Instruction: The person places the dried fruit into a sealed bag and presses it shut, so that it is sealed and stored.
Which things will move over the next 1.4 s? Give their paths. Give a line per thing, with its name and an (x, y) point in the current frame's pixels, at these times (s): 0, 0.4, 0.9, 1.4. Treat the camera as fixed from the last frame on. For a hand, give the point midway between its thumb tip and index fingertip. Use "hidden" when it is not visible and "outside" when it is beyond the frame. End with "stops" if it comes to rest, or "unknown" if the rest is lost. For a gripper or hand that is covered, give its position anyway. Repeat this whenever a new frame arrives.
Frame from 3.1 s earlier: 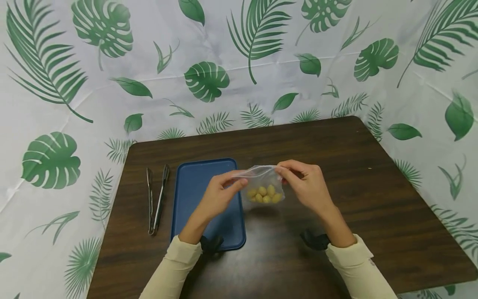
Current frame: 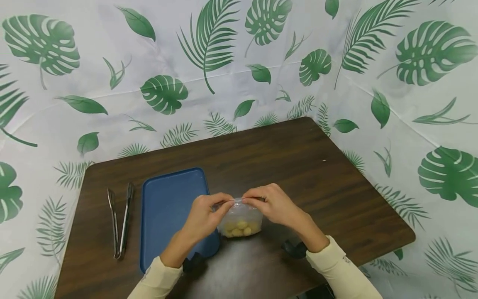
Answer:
left hand: (237, 204) (237, 201) (225, 201) (226, 200)

